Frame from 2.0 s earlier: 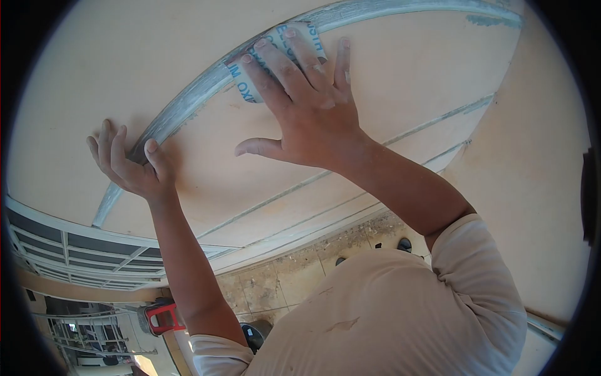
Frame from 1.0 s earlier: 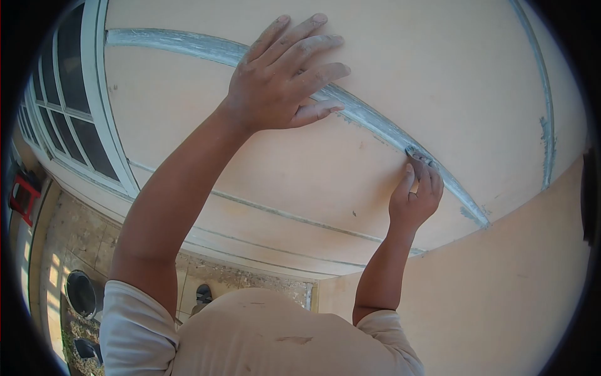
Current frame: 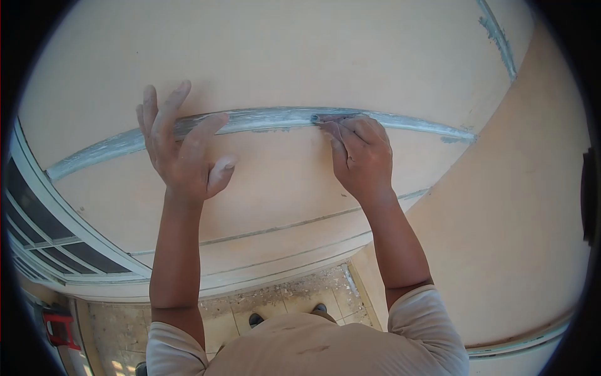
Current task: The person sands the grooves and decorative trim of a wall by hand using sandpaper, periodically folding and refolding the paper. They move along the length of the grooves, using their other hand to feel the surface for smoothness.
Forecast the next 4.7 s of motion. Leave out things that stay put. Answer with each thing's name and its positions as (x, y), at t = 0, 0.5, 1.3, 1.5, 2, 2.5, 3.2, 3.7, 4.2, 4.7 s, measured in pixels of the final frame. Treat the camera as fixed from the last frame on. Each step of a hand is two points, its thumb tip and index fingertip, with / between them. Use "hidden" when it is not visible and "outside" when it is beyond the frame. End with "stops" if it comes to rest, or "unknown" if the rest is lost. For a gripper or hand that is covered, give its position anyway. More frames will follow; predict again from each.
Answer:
piece of maroon sandpaper: (335, 119) (404, 127) (444, 133) (459, 136) (460, 136) (455, 134) (438, 129) (432, 129) (460, 135) (459, 135)
left hand: (235, 155)/(218, 117) (334, 186)/(326, 140) (359, 156)/(343, 122) (362, 154)/(346, 122) (359, 152)/(342, 120) (364, 157)/(351, 127) (326, 180)/(319, 141) (323, 175)/(308, 131) (338, 155)/(325, 124) (330, 151)/(320, 123)
right hand: (337, 134)/(333, 126) (400, 141)/(407, 125) (440, 142)/(445, 134) (451, 142)/(455, 135) (453, 142)/(458, 135) (448, 137)/(451, 133) (428, 136)/(434, 127) (424, 139)/(432, 131) (459, 141)/(459, 141) (457, 142)/(458, 141)

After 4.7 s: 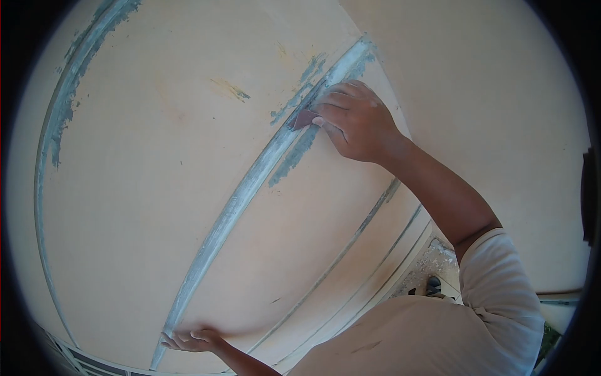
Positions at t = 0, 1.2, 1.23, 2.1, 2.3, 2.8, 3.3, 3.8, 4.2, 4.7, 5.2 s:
piece of maroon sandpaper: (308, 111) (282, 290) (281, 299) (277, 337) (276, 336) (289, 334) (290, 329) (173, 343) (167, 341) (182, 320) (176, 325)
left hand: (189, 334)/(172, 331) (240, 358)/(229, 352) (246, 356)/(236, 349) (270, 342)/(270, 338) (272, 339)/(270, 337) (278, 333)/(280, 328) (289, 332)/(285, 327) (182, 343)/(173, 342) (178, 336)/(169, 334) (190, 323)/(183, 317) (188, 318)/(175, 316)
right hand: (317, 124)/(320, 119) (288, 290)/(281, 280) (287, 296)/(279, 288) (276, 328)/(275, 327) (277, 336)/(274, 330) (294, 331)/(290, 326) (293, 326)/(292, 321) (341, 310)/(339, 302) (352, 306)/(349, 297) (208, 285)/(184, 274) (206, 267)/(179, 259)

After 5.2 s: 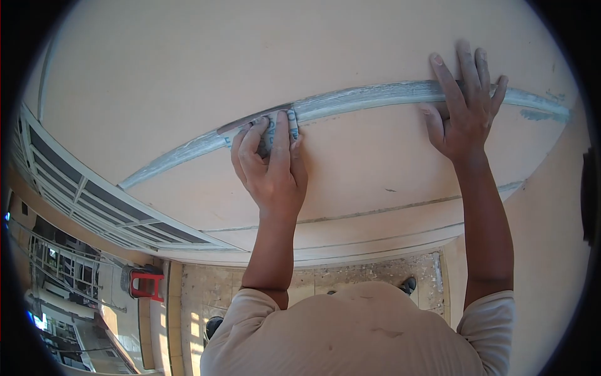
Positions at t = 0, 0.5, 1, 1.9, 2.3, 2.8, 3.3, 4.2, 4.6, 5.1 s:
piece of maroon sandpaper: (263, 129) (242, 133) (248, 138) (184, 210) (156, 180) (159, 174) (160, 174) (171, 169) (205, 155) (294, 124)
left hand: (297, 132)/(283, 113) (278, 130)/(266, 115) (283, 132)/(273, 117) (170, 213)/(169, 203) (157, 188)/(155, 177) (157, 183)/(159, 172) (158, 180)/(160, 171) (167, 177)/(170, 165) (199, 165)/(205, 151) (301, 133)/(308, 116)
right hand: (417, 97)/(425, 58) (424, 99)/(431, 60) (424, 107)/(433, 58) (436, 104)/(447, 55) (439, 105)/(447, 56) (440, 106)/(447, 58) (437, 107)/(444, 59) (436, 110)/(446, 59) (430, 114)/(434, 65) (454, 110)/(467, 65)

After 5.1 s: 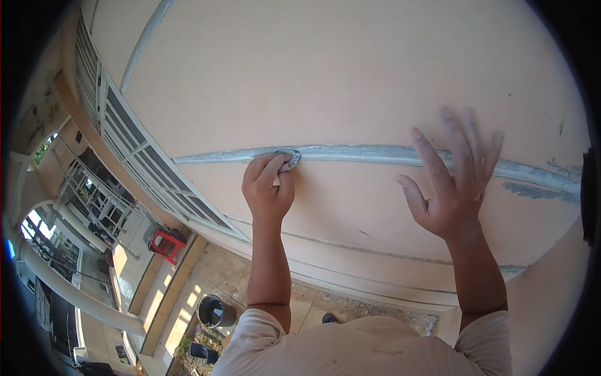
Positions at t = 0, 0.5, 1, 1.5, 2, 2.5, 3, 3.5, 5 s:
piece of maroon sandpaper: (284, 160) (351, 164) (385, 157) (295, 158) (319, 166) (344, 158) (349, 156) (319, 154) (183, 160)
left hand: (288, 167)/(294, 156) (361, 175)/(357, 159) (401, 172)/(397, 155) (307, 161)/(299, 149) (329, 175)/(322, 168) (350, 167)/(338, 150) (350, 167)/(342, 151) (334, 161)/(327, 146) (189, 162)/(186, 158)
right hand: (407, 172)/(415, 130) (468, 73)/(473, 18) (462, 88)/(473, 22) (461, 92)/(474, 24) (461, 90)/(473, 28) (462, 77)/(477, 24) (463, 87)/(474, 27) (468, 91)/(476, 32) (344, 69)/(343, 13)

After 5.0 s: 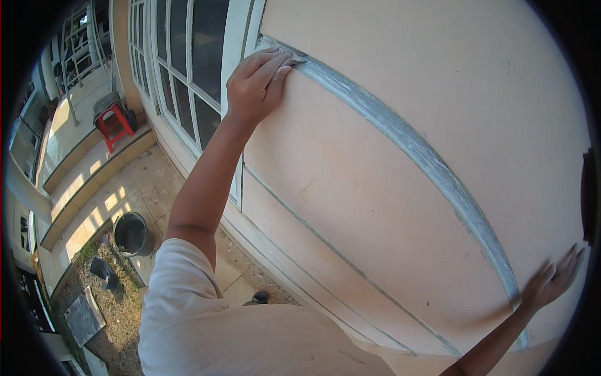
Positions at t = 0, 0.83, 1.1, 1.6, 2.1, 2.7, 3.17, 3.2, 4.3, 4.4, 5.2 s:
piece of maroon sandpaper: (284, 56) (467, 210) (498, 266) (514, 314) (508, 307) (500, 296) (473, 304) (470, 306) (433, 352) stops
left hand: (291, 67)/(293, 59) (463, 222)/(472, 214) (492, 276)/(501, 270) (507, 320)/(516, 316) unknown

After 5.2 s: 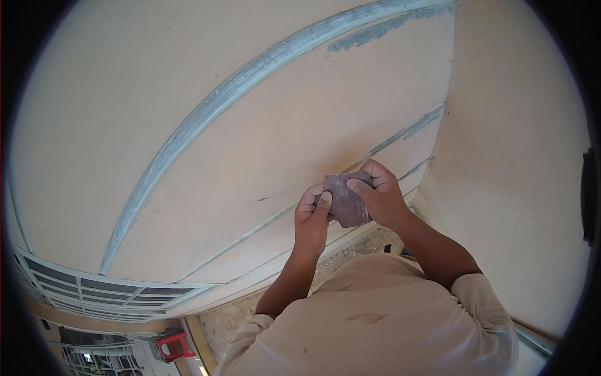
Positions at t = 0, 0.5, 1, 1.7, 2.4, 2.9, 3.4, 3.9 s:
piece of maroon sandpaper: (348, 199) (341, 210) (323, 217) (333, 211) (284, 81) (275, 70) (302, 65) (293, 68)
left hand: (327, 193)/(330, 184) (322, 205)/(323, 200) (315, 225)/(323, 227) (312, 212)/(316, 204) (158, 173)/(142, 167) (158, 186)/(149, 176) stops
right hand: (348, 182)/(351, 182) (343, 198)/(349, 193) (336, 225)/(329, 210) (334, 218)/(325, 202) (295, 96)/(278, 69) (268, 107)/(258, 68) (312, 93)/(292, 60) (310, 88)/(294, 53)

